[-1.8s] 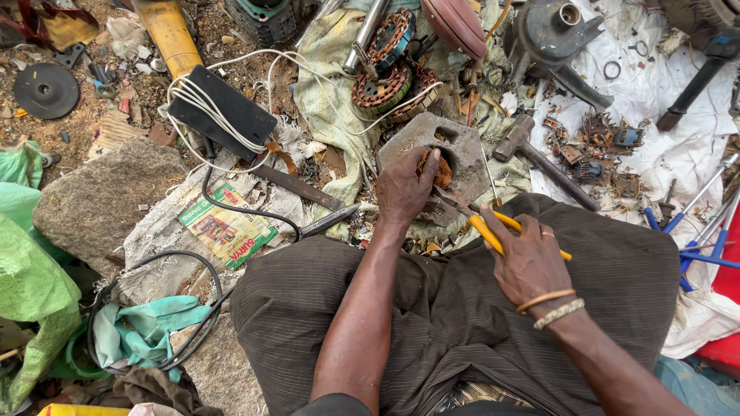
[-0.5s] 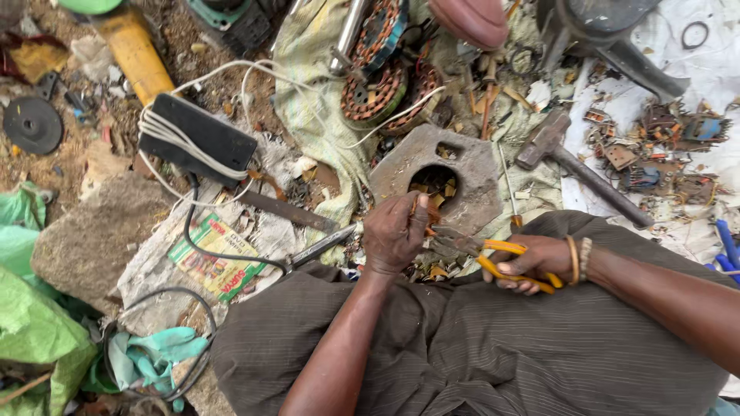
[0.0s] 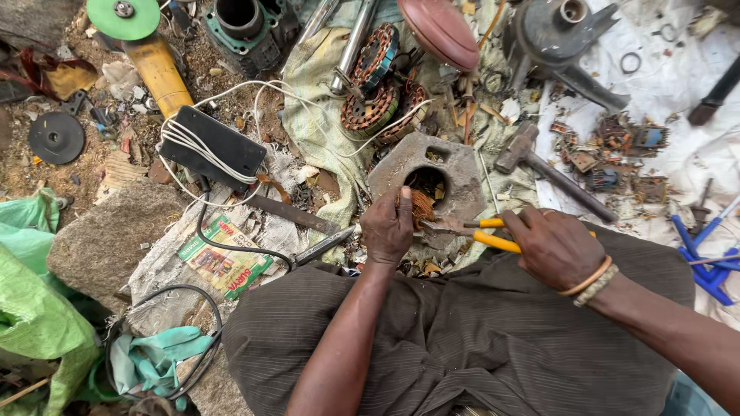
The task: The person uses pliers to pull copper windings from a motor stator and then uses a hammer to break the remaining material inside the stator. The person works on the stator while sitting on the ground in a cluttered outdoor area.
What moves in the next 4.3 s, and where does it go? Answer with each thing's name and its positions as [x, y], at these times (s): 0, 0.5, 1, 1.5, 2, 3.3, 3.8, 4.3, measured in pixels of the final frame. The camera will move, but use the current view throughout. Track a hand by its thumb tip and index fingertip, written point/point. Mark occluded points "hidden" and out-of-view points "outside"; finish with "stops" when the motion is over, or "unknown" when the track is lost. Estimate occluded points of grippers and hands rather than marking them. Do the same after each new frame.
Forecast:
yellow-handled pliers: [491, 233] [483, 233] [482, 238] [483, 269] [443, 289] [485, 232] [483, 232] [478, 249]
bundle of copper windings: [419, 206] [432, 183] [423, 190] [424, 213] [419, 208] [424, 185] [434, 185] [431, 179]
left hand: [406, 191]/[402, 188] [415, 170]/[414, 164] [406, 177]/[404, 173] [411, 195]/[408, 198] [400, 197]/[401, 204] [430, 205]/[422, 131] [433, 202]/[441, 172] [425, 169]/[430, 166]
right hand: [521, 251]/[509, 227] [485, 256]/[482, 217] [475, 265]/[497, 235] [484, 267]/[476, 290] [451, 284]/[436, 298] [478, 250]/[491, 256] [475, 250]/[490, 254] [475, 262]/[469, 240]

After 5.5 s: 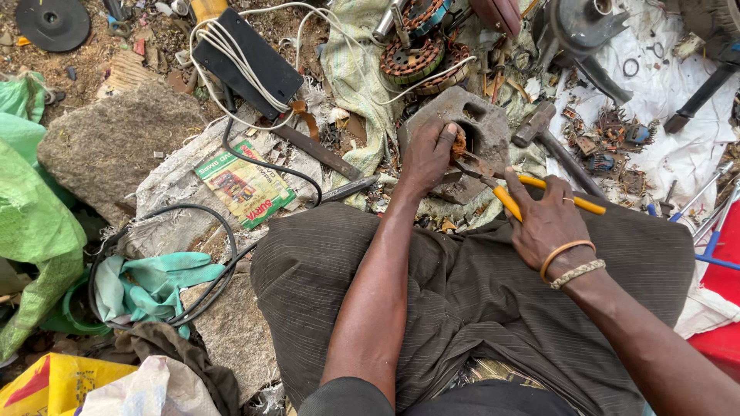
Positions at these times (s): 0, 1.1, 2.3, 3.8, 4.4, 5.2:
yellow-handled pliers: [515, 188] [503, 227] [494, 202] [514, 201] [467, 225] [513, 191]
bundle of copper windings: [457, 142] [458, 165] [439, 137] [444, 145] [432, 145] [433, 132]
left hand: [454, 125]/[452, 134] [457, 146]/[447, 156] [465, 139]/[446, 135] [463, 134]/[439, 140] [454, 134]/[429, 144] [452, 132]/[433, 128]
right hand: [512, 216]/[508, 169] [500, 224]/[489, 245] [493, 220]/[497, 194] [506, 207]/[510, 219] [468, 222]/[451, 235] [517, 215]/[516, 170]

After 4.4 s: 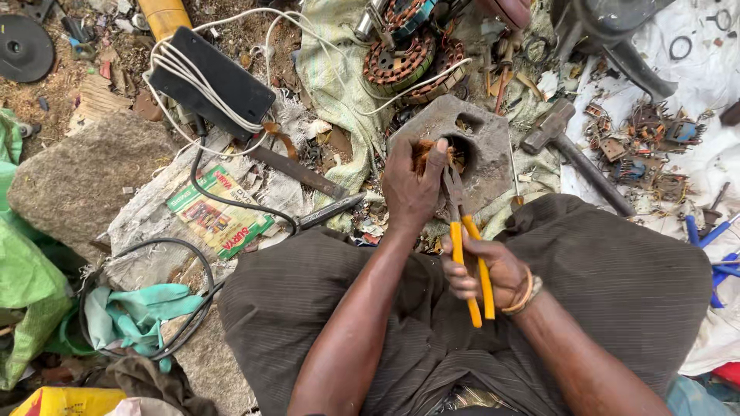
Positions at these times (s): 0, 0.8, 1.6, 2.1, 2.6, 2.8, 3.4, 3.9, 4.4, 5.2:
yellow-handled pliers: [465, 240] [520, 202] [508, 194] [465, 224] [519, 233] [516, 208] [522, 202] [508, 234] [479, 219] [524, 195]
bundle of copper windings: [424, 156] [431, 136] [437, 137] [428, 143] [430, 139] [427, 140] [440, 138] [440, 144] [424, 140] [439, 128]
left hand: [447, 147]/[423, 153] [450, 138]/[433, 128] [455, 133]/[444, 132] [435, 135]/[432, 128] [455, 145]/[428, 128] [452, 146]/[432, 125] [465, 145]/[449, 134] [464, 148]/[449, 134] [443, 140]/[427, 123] [468, 143]/[436, 109]
right hand: [466, 238]/[448, 250] [523, 229]/[524, 179] [526, 210]/[514, 182] [467, 220]/[450, 223] [510, 240]/[504, 217] [514, 233]/[513, 185] [531, 223]/[510, 179] [500, 228]/[484, 230] [473, 214]/[462, 219] [532, 221]/[507, 171]

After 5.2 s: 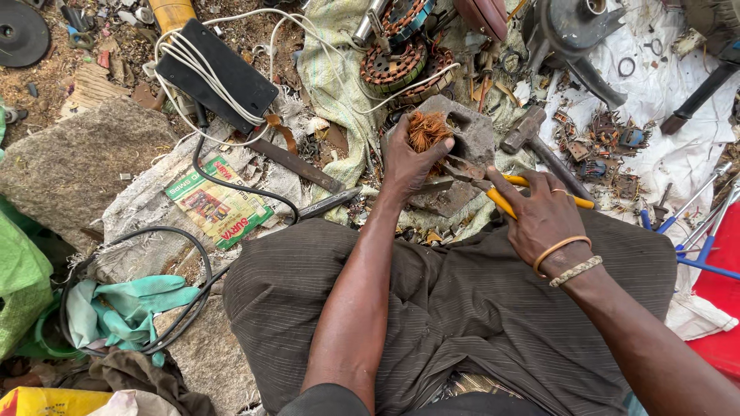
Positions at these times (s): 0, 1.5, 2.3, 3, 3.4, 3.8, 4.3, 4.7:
yellow-handled pliers: [506, 190] [483, 228] [494, 247] [469, 252] [468, 233] [474, 238] [466, 266] [460, 268]
bundle of copper windings: [428, 129] [425, 138] [406, 125] [318, 157] outside outside hidden hidden
small motor stator: [434, 184] [439, 183] [443, 167] [435, 159] stops
left hand: [455, 143]/[423, 115] [442, 146]/[421, 130] [425, 123]/[401, 106] [345, 147]/[306, 132] unknown
right hand: [514, 214]/[491, 168] [481, 229]/[465, 244] [490, 239]/[465, 229] [464, 231]/[449, 229] [463, 204]/[449, 200] [471, 206]/[456, 204] [459, 247]/[447, 241] [456, 265]/[450, 243]

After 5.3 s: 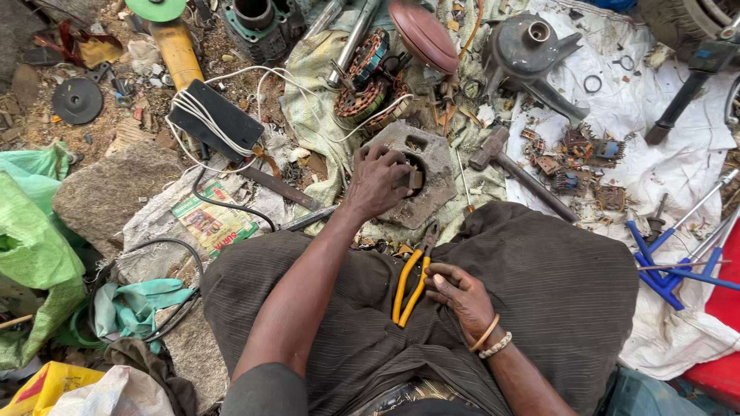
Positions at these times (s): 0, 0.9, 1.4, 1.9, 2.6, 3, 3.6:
small motor stator: [414, 179] [388, 203] [386, 202] [400, 212] [409, 207] stops
steel chisel: [310, 217] [310, 217] [310, 217] [310, 217] [310, 217] [319, 210] [329, 201]
left hand: [406, 193]/[408, 174] [389, 224]/[381, 187] [374, 215]/[371, 211] [381, 232]/[400, 178] [407, 237]/[410, 178] [335, 188]/[327, 175] [312, 203]/[309, 200]
right hand: [437, 277]/[430, 267] [394, 230]/[418, 182] [378, 225]/[404, 186] [400, 240]/[415, 193] [435, 250]/[447, 220] outside/[474, 403] [453, 321]/[454, 300]

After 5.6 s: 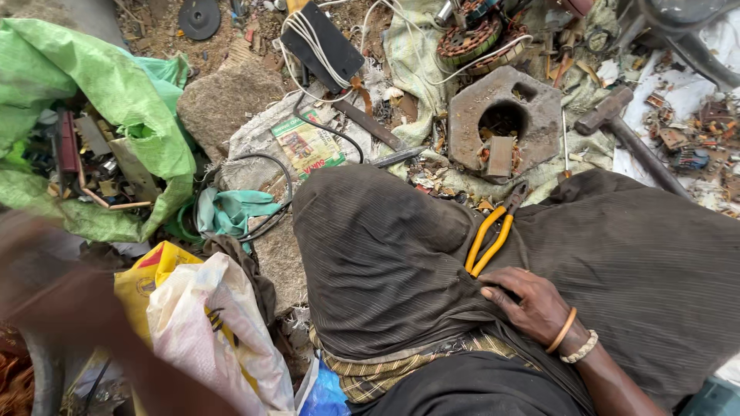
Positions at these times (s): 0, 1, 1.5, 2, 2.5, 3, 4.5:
small motor stator: [501, 156] [501, 156] [493, 170] [490, 171] hidden hidden hidden
steel chisel: [397, 157] [488, 131] [581, 183] [556, 167] [559, 172] [547, 174] [553, 161]
hammer: [631, 141] [631, 141] [631, 141] [631, 141] [631, 141] [625, 148] outside
left hand: [77, 224]/[61, 200] [479, 153]/[472, 126] [485, 196]/[508, 144] [482, 196]/[507, 147] [524, 184]/[531, 156] [526, 179]/[524, 165] [538, 175]/[533, 162]
right hand: [484, 294]/[484, 280] [505, 223]/[533, 180] [570, 184]/[578, 177] [543, 170]/[557, 163] [521, 174]/[547, 155] [617, 162]/[629, 153] outside

